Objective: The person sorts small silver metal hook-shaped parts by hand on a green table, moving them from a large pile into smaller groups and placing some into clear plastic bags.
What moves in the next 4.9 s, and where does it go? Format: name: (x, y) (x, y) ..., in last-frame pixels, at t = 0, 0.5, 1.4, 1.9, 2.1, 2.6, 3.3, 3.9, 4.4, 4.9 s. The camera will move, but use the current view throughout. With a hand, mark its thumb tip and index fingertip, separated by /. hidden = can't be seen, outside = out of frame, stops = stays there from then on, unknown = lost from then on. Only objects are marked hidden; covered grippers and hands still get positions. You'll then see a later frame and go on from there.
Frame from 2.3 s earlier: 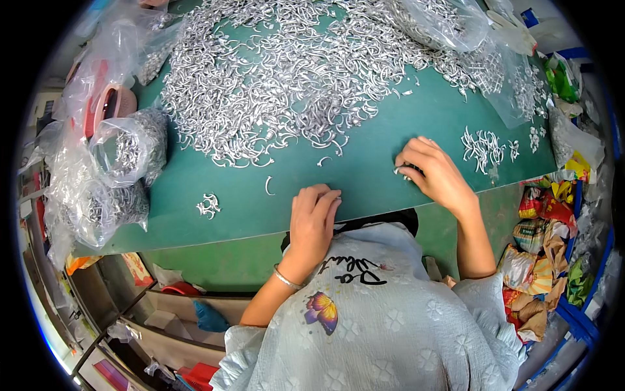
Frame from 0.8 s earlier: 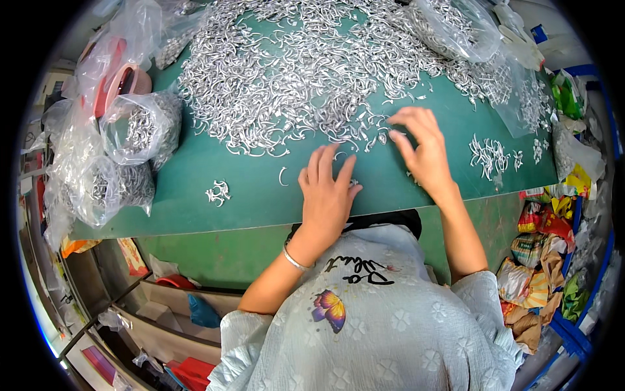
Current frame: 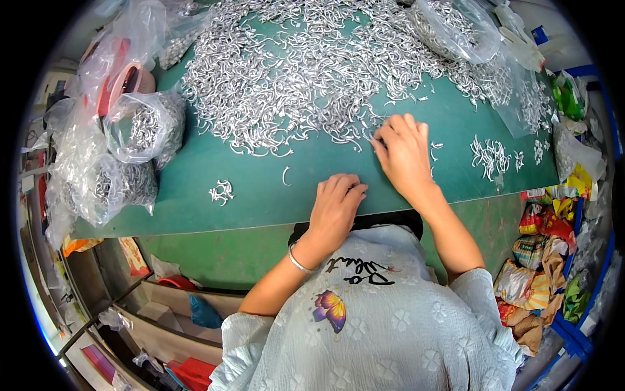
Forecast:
left hand: (360, 202)/(366, 182) (363, 197)/(368, 180) (349, 195)/(352, 180) (350, 194)/(352, 181) (351, 193)/(352, 180) (350, 195)/(351, 182) (349, 195)/(350, 183) (347, 191)/(347, 178) (365, 195)/(364, 176) (360, 197)/(359, 172)
right hand: (374, 142)/(379, 139) (365, 139)/(367, 133) (414, 155)/(416, 147) (413, 157)/(417, 153) (403, 173)/(405, 168) (404, 153)/(407, 146) (419, 159)/(421, 153) (385, 175)/(385, 168) (389, 166)/(391, 160) (382, 188)/(384, 176)

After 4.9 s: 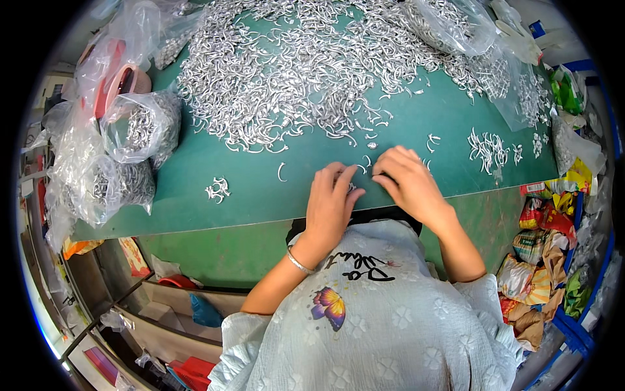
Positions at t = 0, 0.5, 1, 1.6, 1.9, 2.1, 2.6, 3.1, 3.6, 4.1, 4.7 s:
left hand: (357, 192)/(355, 166) (351, 202)/(353, 167) (360, 194)/(365, 176) (357, 188)/(360, 178) (350, 187)/(355, 173) stops
right hand: (379, 182)/(380, 170) (371, 175)/(373, 158) (382, 142)/(382, 136) (387, 132)/(391, 124) (405, 158)/(410, 152) (379, 126)/(384, 120) (394, 138)/(398, 130) (390, 119)/(392, 111) (378, 170)/(383, 163) (368, 174)/(372, 171) (383, 172)/(388, 170)

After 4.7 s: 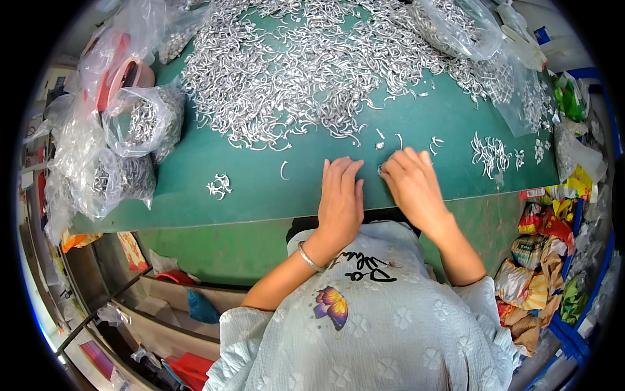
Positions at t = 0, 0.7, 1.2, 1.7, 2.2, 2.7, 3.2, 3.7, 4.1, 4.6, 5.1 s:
left hand: (361, 184)/(359, 163) (357, 184)/(357, 165) (359, 181)/(358, 171) (351, 181)/(346, 161) (351, 181)/(353, 172) (347, 180)/(352, 170) (347, 181)/(352, 169) (346, 180)/(347, 163) (351, 180)/(350, 152) (352, 182)/(355, 174) (350, 183)/(355, 173)
right hand: (386, 173)/(390, 171) (368, 142)/(370, 138) (363, 131)/(366, 127) (365, 167)/(366, 164) (384, 142)/(383, 132) (400, 149)/(402, 139) (370, 132)/(371, 124) (356, 136)/(358, 131) (364, 167)/(366, 160) (364, 114)/(361, 93) (433, 83)/(434, 78)

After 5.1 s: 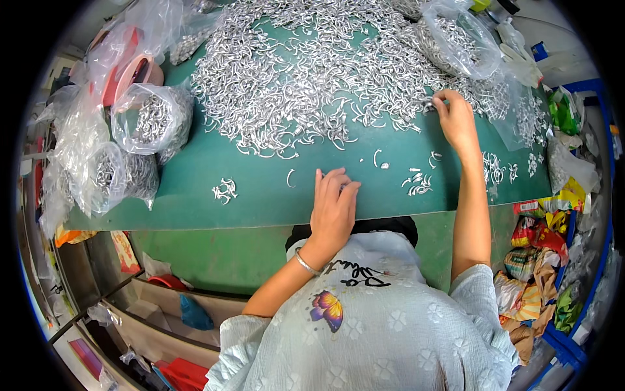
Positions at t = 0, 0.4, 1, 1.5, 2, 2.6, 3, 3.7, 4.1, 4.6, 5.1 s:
curved silver metal hook: (288, 178) (288, 178) (288, 178) (288, 178) (288, 178) (288, 178) (288, 178) (288, 178) (285, 174) (271, 168) (271, 168)
small bunch of silver hooks: hidden hidden hidden hidden hidden hidden (342, 187) (337, 185) (329, 187) stops
slender silver metal piece: hidden hidden (421, 109) (450, 104) hidden hidden hidden hidden hidden hidden hidden
left hand: (352, 194)/(357, 184) (352, 195)/(356, 185) (350, 193)/(355, 184) (349, 191)/(355, 184) (349, 190)/(354, 184) (353, 195)/(356, 185) (350, 209)/(357, 193) (347, 199)/(352, 187) (284, 178)/(283, 170) (315, 188)/(317, 172) (315, 178)/(312, 158)
right hand: (434, 100)/(435, 95) (420, 108)/(422, 100) (416, 111)/(417, 104) (461, 107)/(459, 100) (511, 114)/(515, 107) (392, 119)/(394, 105) (355, 131)/(347, 120) (356, 141)/(355, 132) (345, 136)/(346, 130) (359, 166)/(356, 153) (329, 155)/(332, 151)

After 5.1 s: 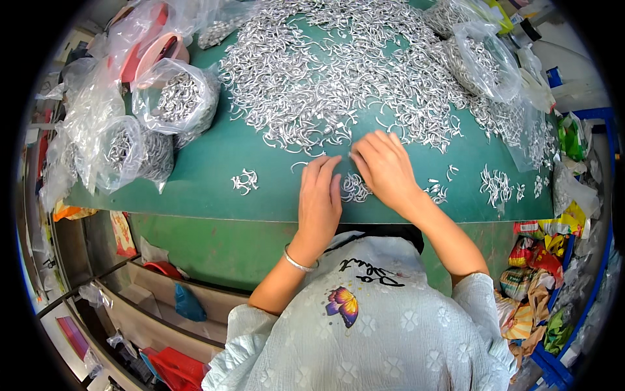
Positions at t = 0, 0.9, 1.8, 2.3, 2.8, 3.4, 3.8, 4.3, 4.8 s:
small bunch of silver hooks: (355, 188) (355, 188) (355, 188) (355, 188) (355, 188) (355, 188) (363, 184) (371, 180) (363, 186)
left hand: (338, 178)/(338, 158) (326, 164)/(326, 153) (346, 164)/(343, 160) (342, 175)/(345, 163) (344, 178)/(345, 164) (356, 182)/(359, 166) (376, 189)/(381, 172) (376, 199)/(377, 179) (369, 195)/(368, 180)
right hand: (354, 157)/(358, 154) (371, 141)/(371, 137) (369, 134)/(373, 129) (380, 154)/(374, 150) (386, 160)/(384, 151) (378, 173)/(380, 169) (386, 153)/(389, 149) (358, 141)/(362, 135) (376, 173)/(377, 168)

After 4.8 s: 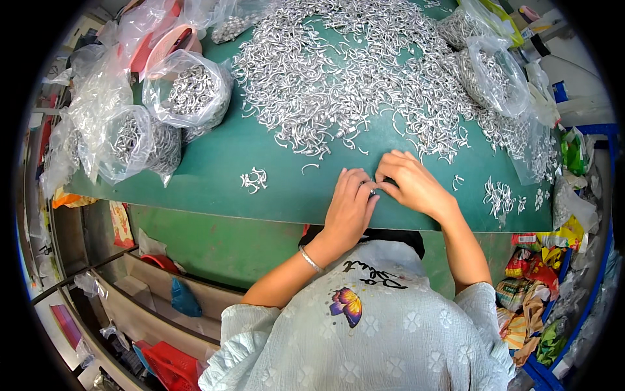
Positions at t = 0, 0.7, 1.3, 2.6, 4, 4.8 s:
left hand: (376, 200)/(376, 185) (366, 198)/(365, 187) (346, 182)/(349, 167) (347, 186)/(349, 175) (386, 186)/(385, 182) (336, 201)/(340, 186)
right hand: (384, 179)/(385, 174) (356, 154)/(364, 146) (379, 175)/(383, 169) (378, 169)/(376, 163) (439, 192)/(442, 189) (397, 199)/(398, 184)

